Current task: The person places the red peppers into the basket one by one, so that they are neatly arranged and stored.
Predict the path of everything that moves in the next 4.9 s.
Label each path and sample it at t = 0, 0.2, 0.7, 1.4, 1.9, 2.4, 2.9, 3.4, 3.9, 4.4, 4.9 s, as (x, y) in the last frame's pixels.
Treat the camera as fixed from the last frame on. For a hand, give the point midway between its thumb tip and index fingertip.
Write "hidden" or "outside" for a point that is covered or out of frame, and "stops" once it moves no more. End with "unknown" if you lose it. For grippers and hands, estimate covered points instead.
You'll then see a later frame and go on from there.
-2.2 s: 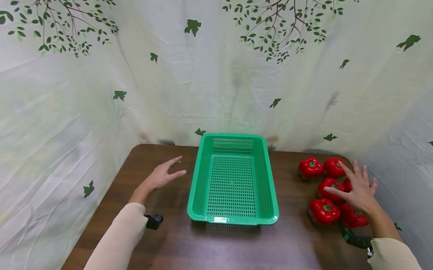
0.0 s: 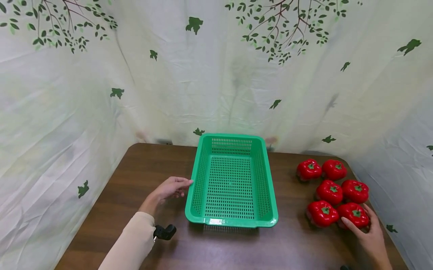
red bell pepper: (353, 215) (353, 215) (353, 215) (354, 215) (360, 215) (364, 208) (362, 194) (347, 186) (329, 176) (311, 168) (293, 163)
right hand: (350, 208) (350, 208) (350, 210) (350, 210) (357, 210) (362, 204) (358, 192) (345, 183) (328, 175) (309, 166) (291, 160)

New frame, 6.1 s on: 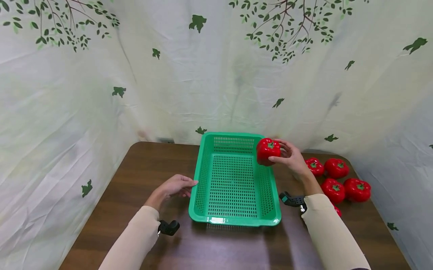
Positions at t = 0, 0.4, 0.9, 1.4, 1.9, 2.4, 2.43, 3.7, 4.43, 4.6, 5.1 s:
red bell pepper: (269, 151) (258, 148) (247, 151) (236, 153) (231, 152) (226, 153) (225, 153) (218, 151) stops
right hand: (266, 148) (256, 146) (244, 148) (233, 150) (229, 149) (222, 151) (222, 151) (214, 150) (215, 148) (216, 148) (223, 149)

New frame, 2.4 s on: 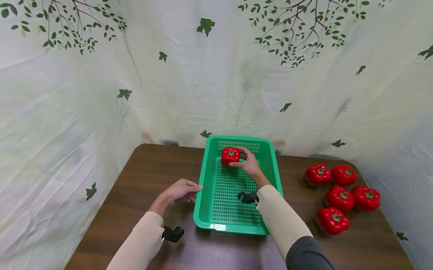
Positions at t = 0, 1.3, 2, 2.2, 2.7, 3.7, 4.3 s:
right hand: (227, 155) (219, 153) (220, 152) (222, 152) (229, 154) (245, 170) (263, 177)

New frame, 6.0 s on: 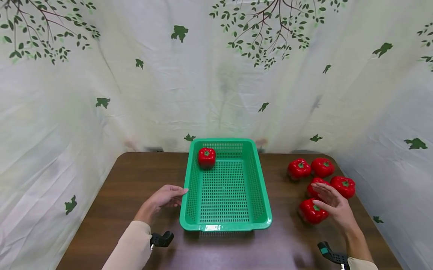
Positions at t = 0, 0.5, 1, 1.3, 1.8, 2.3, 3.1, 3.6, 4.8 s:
red bell pepper: (313, 211) (313, 211) (313, 211) (313, 210) (313, 210) (313, 210) (310, 202) (302, 193) (276, 170)
right hand: (309, 190) (315, 200) (311, 206) (308, 207) (307, 207) (307, 208) (305, 200) (299, 192) (275, 167)

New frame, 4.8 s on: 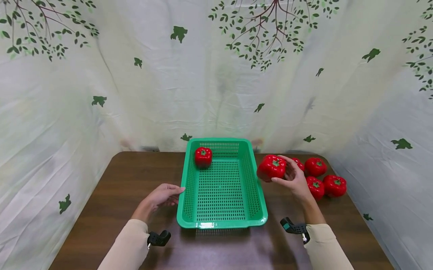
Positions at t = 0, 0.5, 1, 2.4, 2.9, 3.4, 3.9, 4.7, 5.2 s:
red bell pepper: (272, 168) (254, 164) (244, 162) (215, 165) (208, 167) (204, 171) stops
right hand: (270, 166) (253, 162) (242, 158) (213, 162) (205, 164) (202, 168) (202, 170) stops

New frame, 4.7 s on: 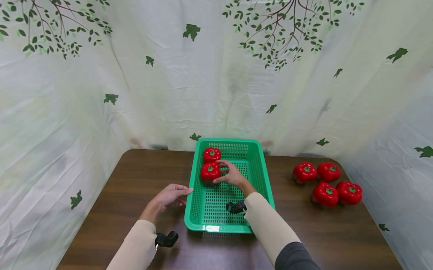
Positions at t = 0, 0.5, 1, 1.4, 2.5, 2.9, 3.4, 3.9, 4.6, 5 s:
right hand: (209, 171) (208, 171) (212, 168) (221, 167) (243, 179) (255, 178) (278, 178) (301, 179) (326, 185) (330, 185)

